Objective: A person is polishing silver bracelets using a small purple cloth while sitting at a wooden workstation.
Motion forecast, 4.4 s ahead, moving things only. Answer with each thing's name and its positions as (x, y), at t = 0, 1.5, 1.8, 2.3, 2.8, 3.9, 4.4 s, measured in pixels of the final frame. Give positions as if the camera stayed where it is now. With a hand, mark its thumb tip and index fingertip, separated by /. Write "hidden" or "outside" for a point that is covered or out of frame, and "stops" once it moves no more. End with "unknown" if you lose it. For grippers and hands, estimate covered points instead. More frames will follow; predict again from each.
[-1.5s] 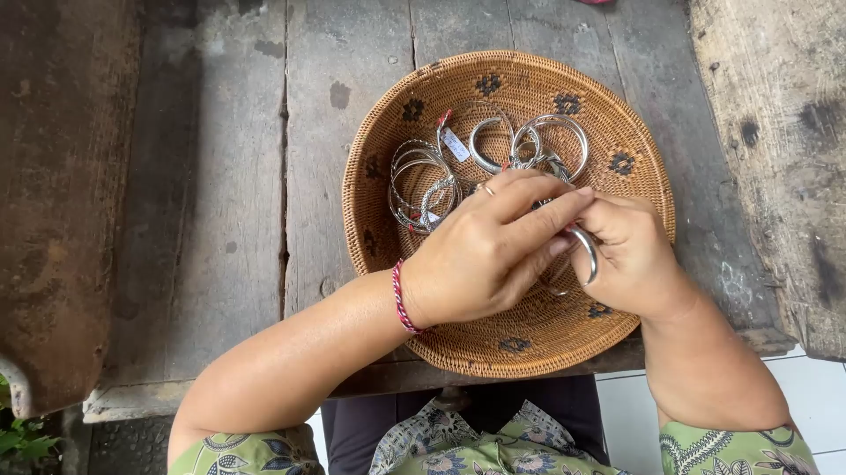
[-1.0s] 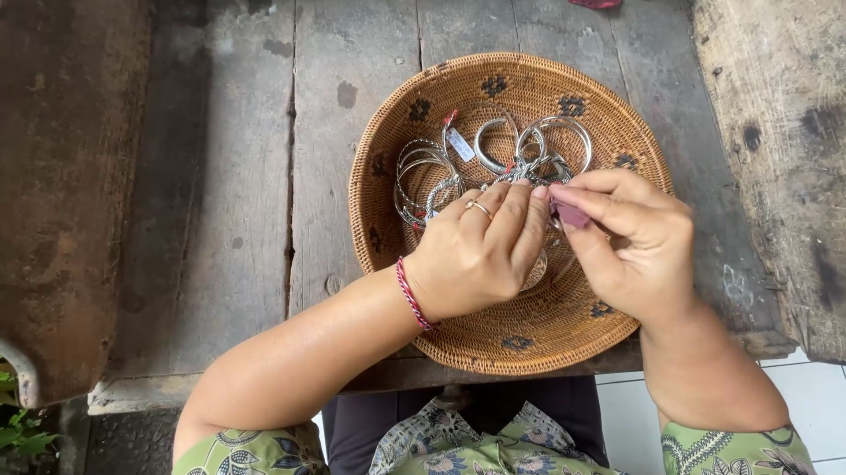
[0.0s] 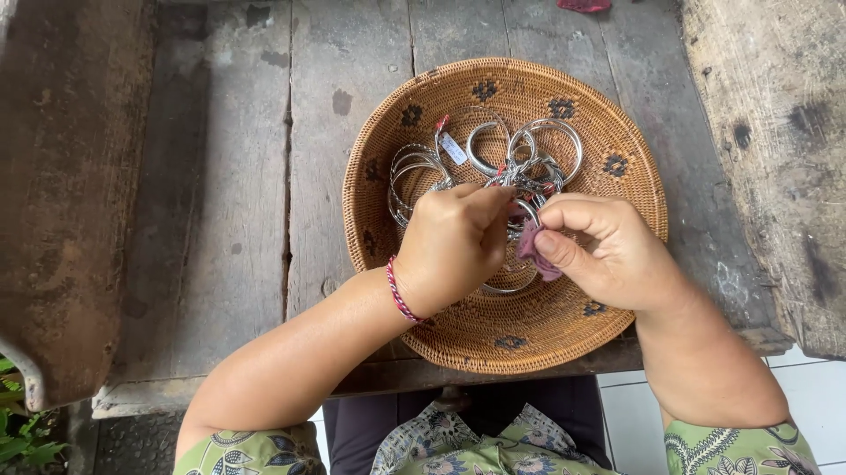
small purple polishing cloth: (538, 251) (561, 216) (551, 223) (551, 218) (547, 212) (605, 181) (588, 177)
silver cuff bracelet with tag: (527, 215) (533, 206) (536, 210) (530, 214) (525, 211) (567, 220) (530, 201)
left hand: (498, 206)/(511, 197) (506, 215)/(515, 186) (521, 240)/(529, 207) (502, 225)/(510, 200) (504, 217)/(508, 193) (540, 222)/(546, 216) (504, 182)/(529, 148)
right hand: (530, 239)/(531, 261) (564, 216)/(544, 242) (559, 222)/(544, 248) (548, 228)/(548, 250) (536, 230)/(543, 238) (626, 171)/(613, 212) (595, 192)/(583, 155)

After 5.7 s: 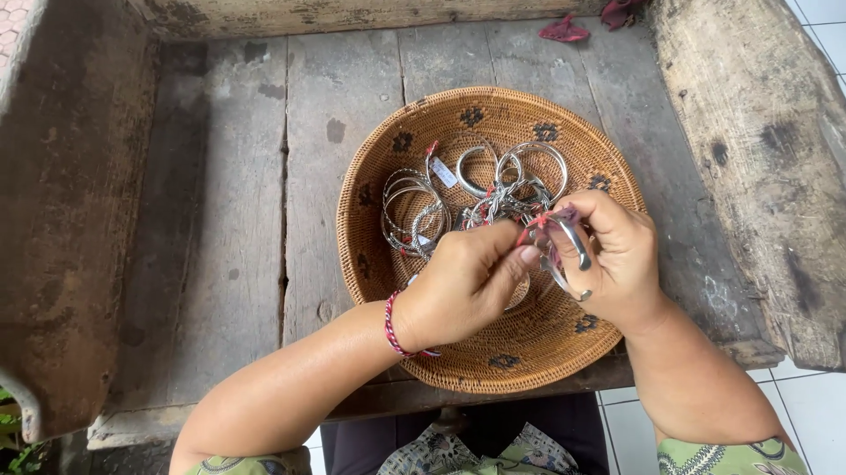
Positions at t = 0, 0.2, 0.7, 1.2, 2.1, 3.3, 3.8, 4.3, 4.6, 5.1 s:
small purple polishing cloth: (563, 220) (546, 230) (527, 247) (524, 259) (538, 244) (539, 247) (548, 252) (557, 256) (562, 259) (559, 253)
silver cuff bracelet with tag: (566, 251) (561, 247) (555, 267) (559, 277) (540, 266) (526, 262) stops
left hand: (523, 253)/(531, 262) (528, 251)/(528, 269) (525, 267)/(531, 278) (530, 275)/(513, 294) (512, 266)/(507, 261) (496, 245)/(499, 229) (497, 251)/(504, 242) (496, 253)/(502, 244) (507, 266)/(510, 248) (506, 263)/(509, 246)
right hand: (552, 218)/(553, 226) (539, 228)/(545, 239) (519, 248)/(533, 250) (520, 259)/(543, 266) (531, 250)/(544, 259) (536, 236)/(516, 220) (520, 242)/(537, 264) (520, 236)/(532, 246) (515, 267)/(523, 267) (516, 262)/(513, 239)

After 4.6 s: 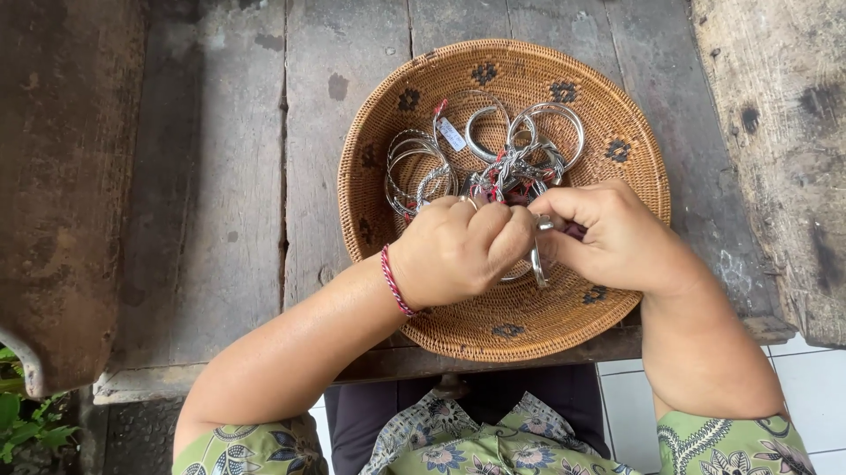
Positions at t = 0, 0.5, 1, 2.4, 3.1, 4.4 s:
small purple polishing cloth: (572, 228) (569, 222) (574, 244) (566, 220) (563, 204) (581, 217)
silver cuff bracelet with tag: (539, 241) (539, 235) (538, 255) (530, 229) (532, 240) (549, 226)
left hand: (514, 234)/(518, 215) (513, 230)/(518, 213) (514, 266)/(521, 236) (515, 213)/(489, 228) (525, 211)/(487, 237) (518, 239)/(491, 255)
right hand: (523, 235)/(531, 236) (524, 230)/(521, 206) (526, 267)/(536, 270) (523, 222)/(530, 220) (548, 214)/(547, 174) (563, 171)/(564, 170)

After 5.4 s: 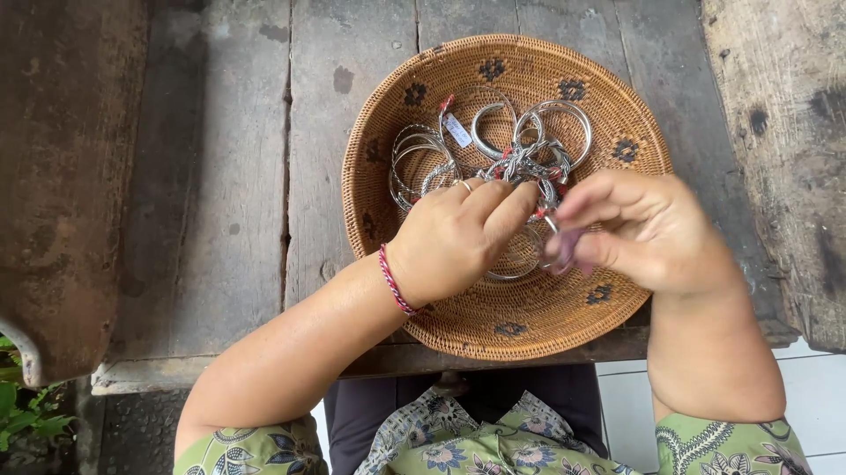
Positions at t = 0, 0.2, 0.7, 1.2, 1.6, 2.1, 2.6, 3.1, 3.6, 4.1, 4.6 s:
small purple polishing cloth: (568, 248) (584, 203) (562, 244) (558, 231) (533, 211) (548, 225) (530, 219) (544, 218) (545, 222) (576, 177) (543, 239)
silver cuff bracelet with tag: (551, 232) (555, 228) (543, 226) (529, 217) (556, 227) (563, 242) (560, 224) (564, 234) (563, 236) (542, 212) (562, 212)
left hand: (511, 218)/(532, 189) (521, 211)/(529, 181) (521, 224)/(524, 190) (512, 193)/(477, 223) (533, 219)/(524, 243) (537, 238)/(514, 259) (518, 226)/(515, 239) (540, 233)/(505, 246) (525, 242)/(497, 248) (533, 214)/(519, 234) (533, 216)/(553, 179)
right hand: (569, 247)/(559, 222) (591, 193)/(583, 180) (559, 235)/(551, 253) (551, 235)/(551, 238) (545, 207)/(561, 187) (549, 222)/(569, 180) (534, 216)/(555, 187) (556, 212)/(547, 194) (555, 211)/(545, 198) (587, 169)/(565, 156) (537, 221)/(550, 190)

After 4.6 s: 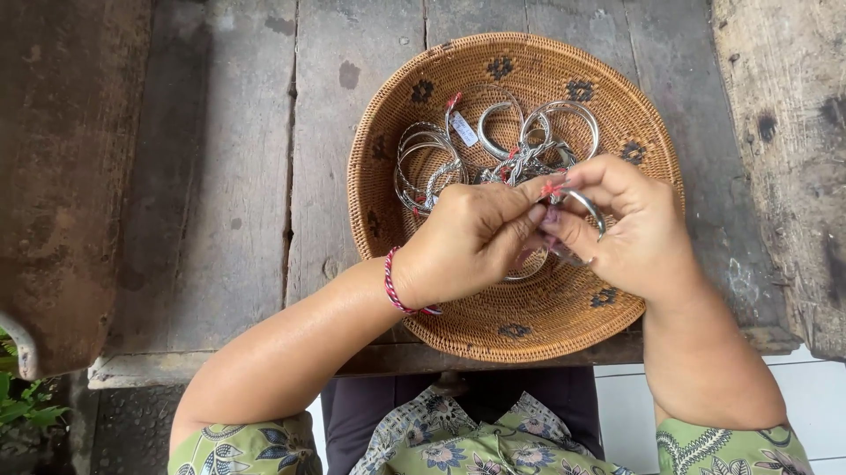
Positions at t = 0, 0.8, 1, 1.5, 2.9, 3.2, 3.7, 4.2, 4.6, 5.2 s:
small purple polishing cloth: (549, 240) (569, 205) (629, 153) (584, 226) (635, 194) (589, 196) (551, 237) (530, 247) (598, 210) (606, 231)
silver cuff bracelet with tag: (568, 214) (542, 212) (566, 211) (560, 225) (568, 207) (561, 216) (541, 226) (546, 227) (559, 216) (568, 237)
left hand: (540, 217)/(561, 180) (545, 226)/(521, 233) (551, 237)/(552, 237) (542, 233)/(555, 237) (541, 224)/(544, 233) (540, 228)/(525, 249) (504, 240)/(539, 240) (528, 234)/(551, 237) (537, 221)/(540, 234) (546, 254)/(569, 245)
right hand: (543, 222)/(557, 191) (564, 194)/(549, 189) (627, 138)/(635, 131) (577, 224)/(568, 200) (622, 183)/(607, 171) (580, 199)/(586, 181) (543, 244)/(566, 223) (538, 256)/(557, 244) (598, 205)/(577, 194) (605, 233)/(588, 231)

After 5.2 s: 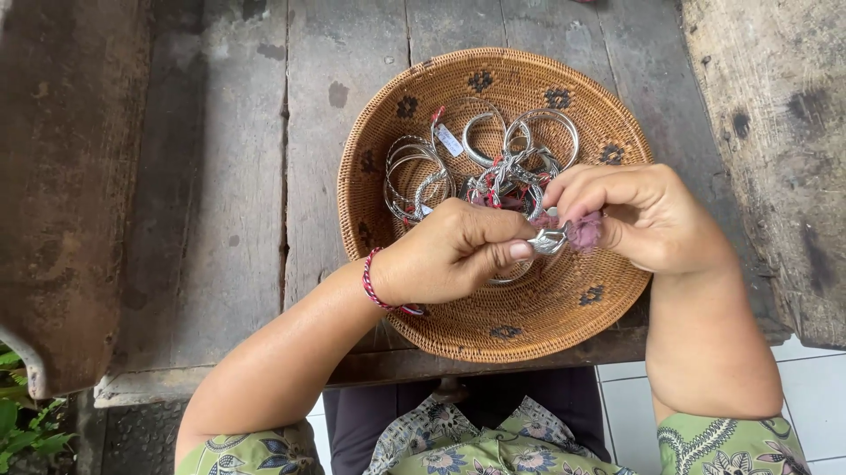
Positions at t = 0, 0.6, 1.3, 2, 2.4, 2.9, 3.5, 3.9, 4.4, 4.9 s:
small purple polishing cloth: (584, 231) (610, 172) (547, 233) (558, 221) (553, 227) (595, 199) (572, 255) (598, 281) (589, 261) (582, 177)
silver cuff bracelet with tag: (549, 237) (551, 226) (528, 229) (531, 223) (530, 228) (539, 222) (534, 249) (534, 273) (530, 256) (509, 220)
left hand: (527, 254)/(550, 245) (521, 239)/(529, 245) (474, 240)/(509, 240) (514, 221)/(516, 237) (518, 229)/(514, 243) (511, 228)/(509, 240) (517, 247)/(517, 263) (507, 263)/(513, 280) (500, 249)/(510, 264) (467, 219)/(478, 237)
right hand: (582, 232)/(569, 231) (622, 172)/(612, 170) (531, 235)/(543, 235) (553, 212)/(541, 206) (547, 235)/(540, 205) (610, 186)/(578, 180) (569, 266)/(557, 259) (600, 282)/(569, 284) (576, 262)/(561, 261) (588, 185)/(580, 163)

